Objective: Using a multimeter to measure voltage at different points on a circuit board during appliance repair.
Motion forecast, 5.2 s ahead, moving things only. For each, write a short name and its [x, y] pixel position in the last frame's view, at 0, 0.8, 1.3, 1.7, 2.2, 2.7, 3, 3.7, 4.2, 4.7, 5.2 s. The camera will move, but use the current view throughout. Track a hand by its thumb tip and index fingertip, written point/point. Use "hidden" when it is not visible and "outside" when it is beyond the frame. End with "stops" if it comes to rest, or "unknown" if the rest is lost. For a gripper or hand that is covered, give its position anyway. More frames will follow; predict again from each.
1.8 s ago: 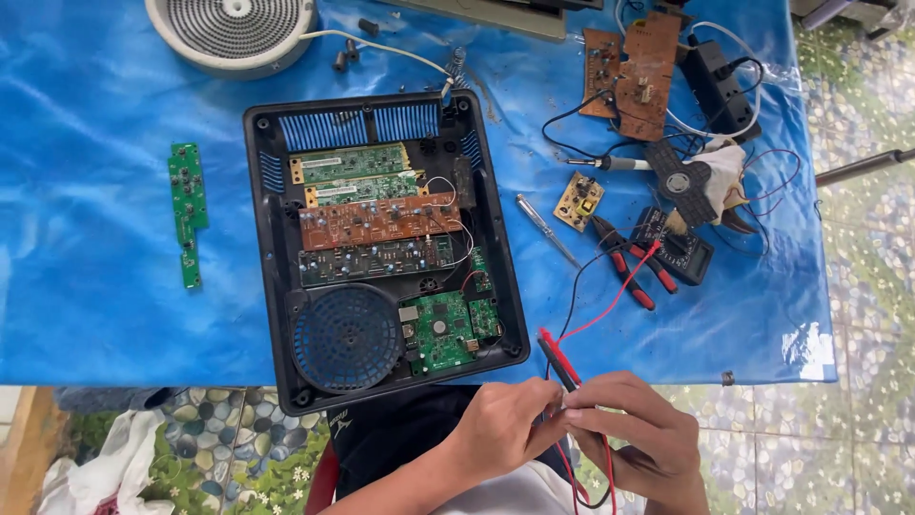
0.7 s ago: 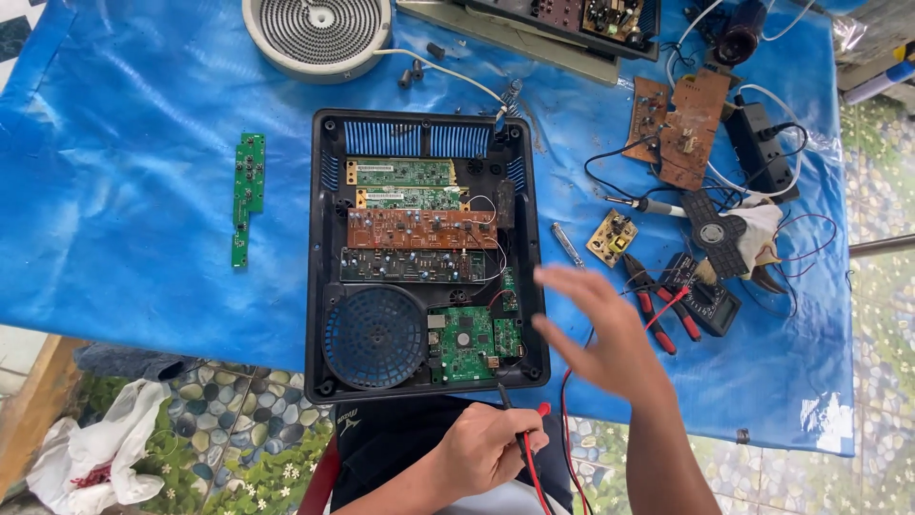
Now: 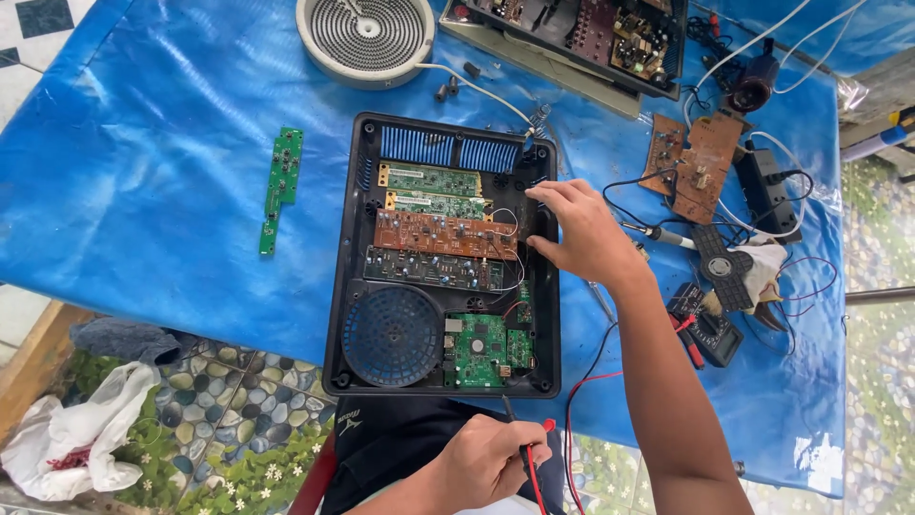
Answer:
small dark rectangular component: [530, 217] [551, 214] [547, 211] [538, 211] [530, 222] stops
right hand: [530, 243]/[527, 192] [552, 241]/[556, 191] [541, 239]/[541, 185] [534, 236]/[528, 183] [535, 248]/[524, 195] [533, 254]/[523, 194] [532, 246]/[522, 193] [529, 240]/[527, 189] [528, 246]/[529, 193] [524, 248]/[531, 195] [531, 244]/[527, 195]

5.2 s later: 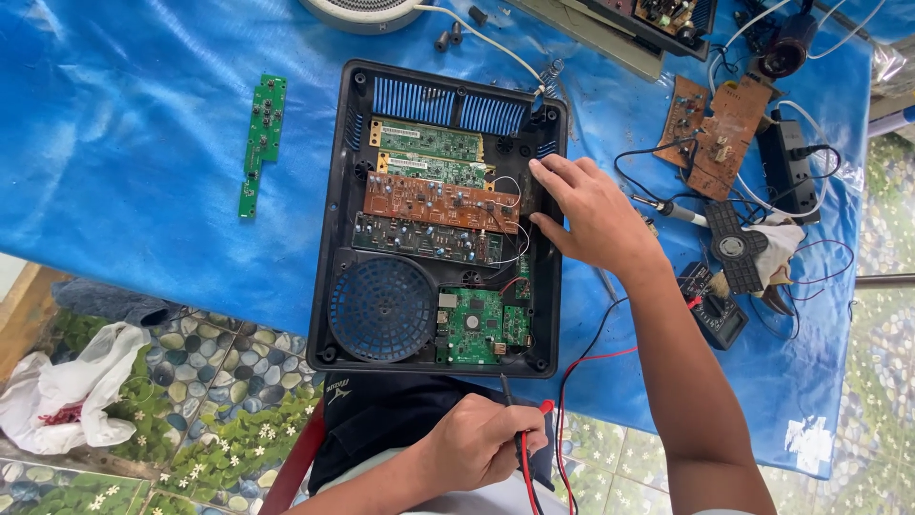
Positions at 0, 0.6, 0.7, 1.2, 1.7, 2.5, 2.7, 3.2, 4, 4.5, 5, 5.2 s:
red multimeter probe: [543, 409] [537, 409] [537, 409] [536, 408] [536, 407] [516, 392] [514, 373] [492, 376] [444, 407] [425, 420] [432, 427] [438, 412]
black multimeter probe: [510, 402] [504, 400] [504, 399] [503, 401] [504, 401] [476, 412] [473, 402] [433, 395] [455, 400] [468, 403] [468, 412] [472, 419]
left hand: [534, 431]/[540, 428] [527, 429]/[534, 425] [525, 427]/[532, 426] [521, 428]/[529, 428] [520, 425]/[530, 427] [501, 401]/[520, 377] [495, 386]/[506, 350] [459, 359]/[452, 368] [419, 367]/[466, 320] [406, 364]/[471, 347] [427, 360]/[479, 405] [439, 367]/[424, 434]
right hand: [533, 218]/[531, 164] [537, 219]/[530, 163] [536, 219]/[529, 163] [539, 218]/[535, 167] [538, 223]/[535, 169] [514, 402]/[499, 375] [521, 375]/[512, 356] [482, 390]/[483, 381] [442, 407]/[443, 370] [450, 412]/[434, 396] [446, 423]/[435, 411] [442, 425]/[436, 418]

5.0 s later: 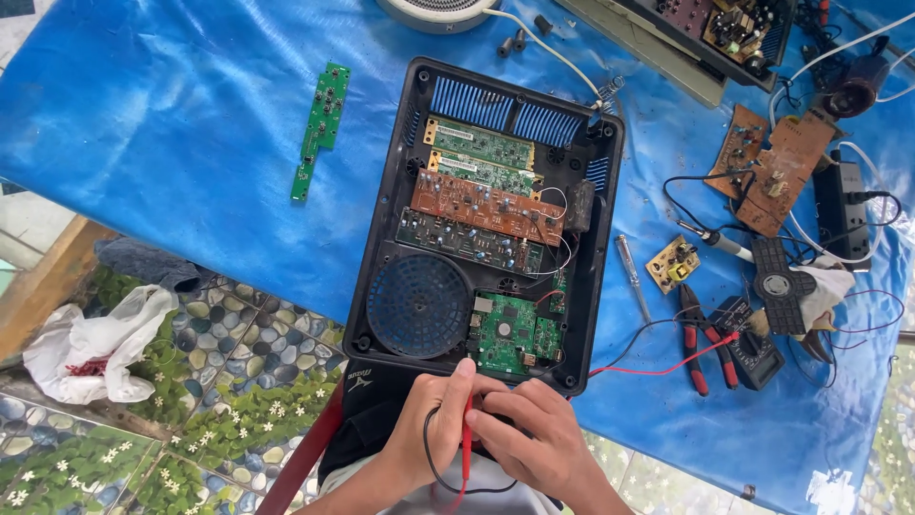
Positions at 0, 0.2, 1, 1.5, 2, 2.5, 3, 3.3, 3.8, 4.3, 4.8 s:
red multimeter probe: [467, 429] [473, 415] [503, 412] [358, 338] [320, 286] [337, 294] [310, 201] [352, 192] [372, 200] [388, 189] [401, 190]
black multimeter probe: [503, 419] [508, 426] [487, 398] [509, 410] [614, 327] [670, 200] [482, 170] [471, 167] [474, 165] [464, 178] [462, 184]
left hand: [470, 361]/[514, 414] [478, 370]/[456, 434] [506, 460]/[490, 399] [346, 366]/[363, 372] [279, 324]/[320, 323] [296, 329]/[344, 322] [288, 206]/[326, 220] [314, 203]/[357, 202] [321, 186]/[366, 214] [345, 163]/[385, 203] [367, 154]/[399, 198]
right hand: [480, 426]/[471, 413] [477, 428]/[472, 421] [506, 422]/[502, 408] [524, 422]/[507, 392] [606, 304]/[609, 300] [668, 197]/[656, 199] [472, 170]/[467, 169] [473, 169]/[464, 163] [479, 165]/[467, 157] [463, 177]/[457, 172] [454, 182]/[450, 176]

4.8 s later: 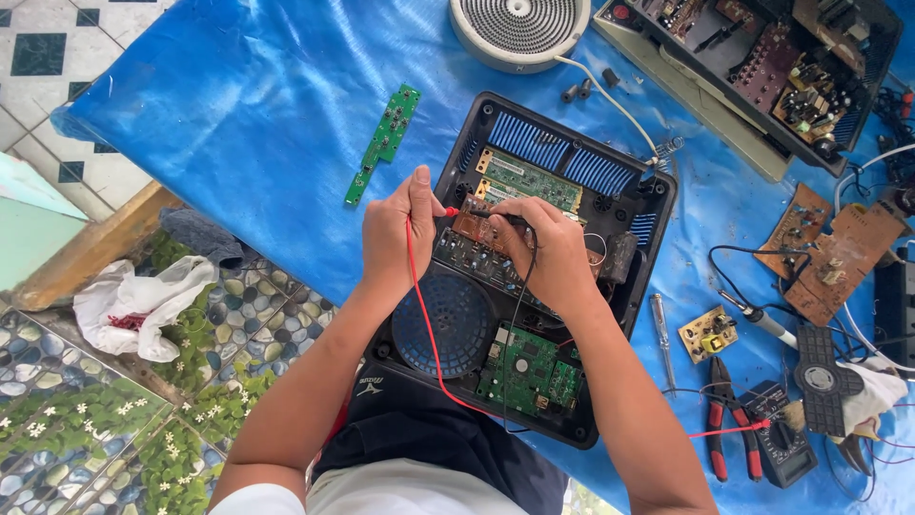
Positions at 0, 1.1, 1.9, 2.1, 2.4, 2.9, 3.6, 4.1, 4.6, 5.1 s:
red multimeter probe: [445, 213] [451, 213] [452, 213] [452, 212] [452, 215] [457, 214] stops
left hand: [420, 175]/[441, 221] [433, 173]/[446, 220] [436, 172]/[448, 219] [435, 173]/[448, 217] [433, 173]/[448, 216] [439, 174]/[452, 219] [438, 176]/[450, 217] [447, 180]/[457, 224] stops
right hand: [496, 215]/[494, 208] [493, 216]/[491, 207] [491, 218]/[491, 209] [491, 217]/[491, 209] [493, 215]/[493, 207] [494, 218]/[494, 211] [497, 216]/[495, 209] [505, 211]/[502, 208] [504, 204]/[506, 202] [495, 195]/[499, 200]

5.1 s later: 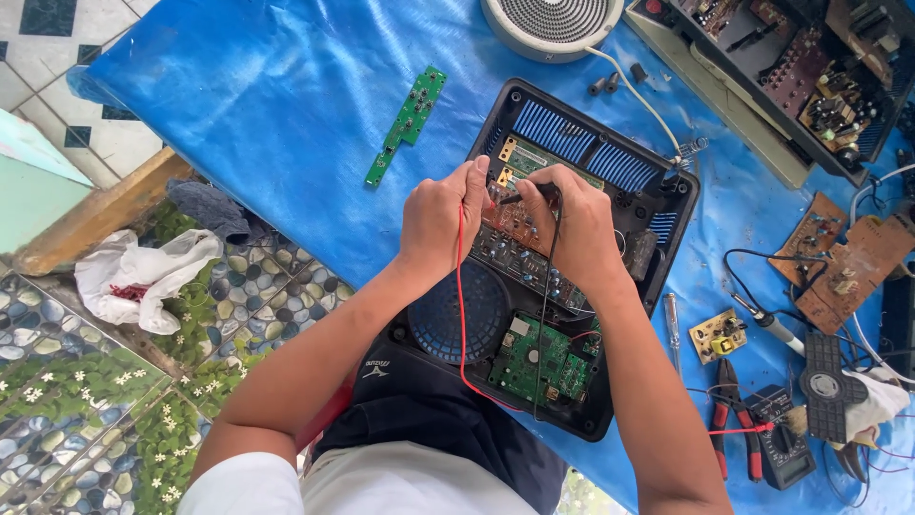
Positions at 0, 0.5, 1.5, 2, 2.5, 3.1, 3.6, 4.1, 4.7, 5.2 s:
left hand: [484, 163]/[487, 209] [484, 159]/[489, 207] [484, 157]/[487, 203] [481, 157]/[488, 203] [490, 147]/[494, 196] [487, 146]/[494, 196] [488, 147]/[496, 197] [498, 150]/[500, 197] [509, 152]/[506, 199] [511, 153]/[506, 200]

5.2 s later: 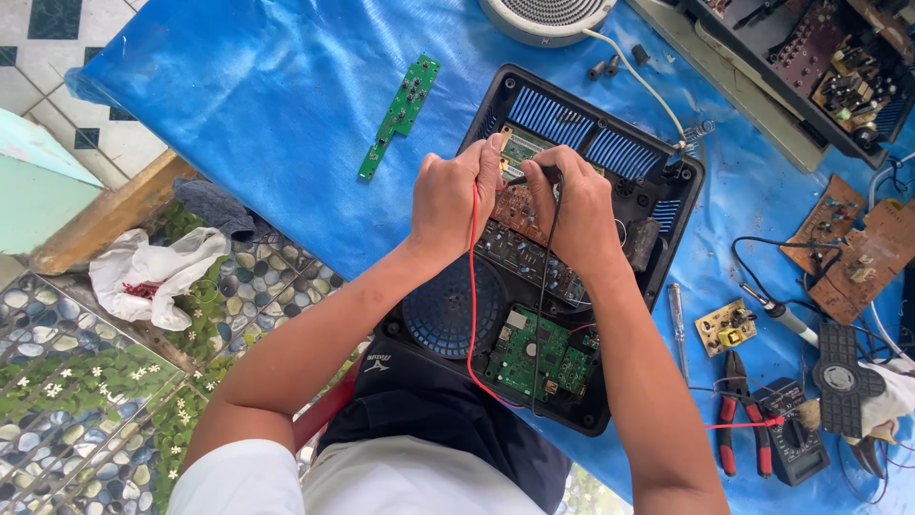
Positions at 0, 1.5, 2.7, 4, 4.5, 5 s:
right hand: [524, 164]/[530, 172] [533, 163]/[536, 175] [540, 162]/[542, 176] [539, 165]/[542, 181] [538, 172]/[542, 179] [540, 180]/[542, 185]

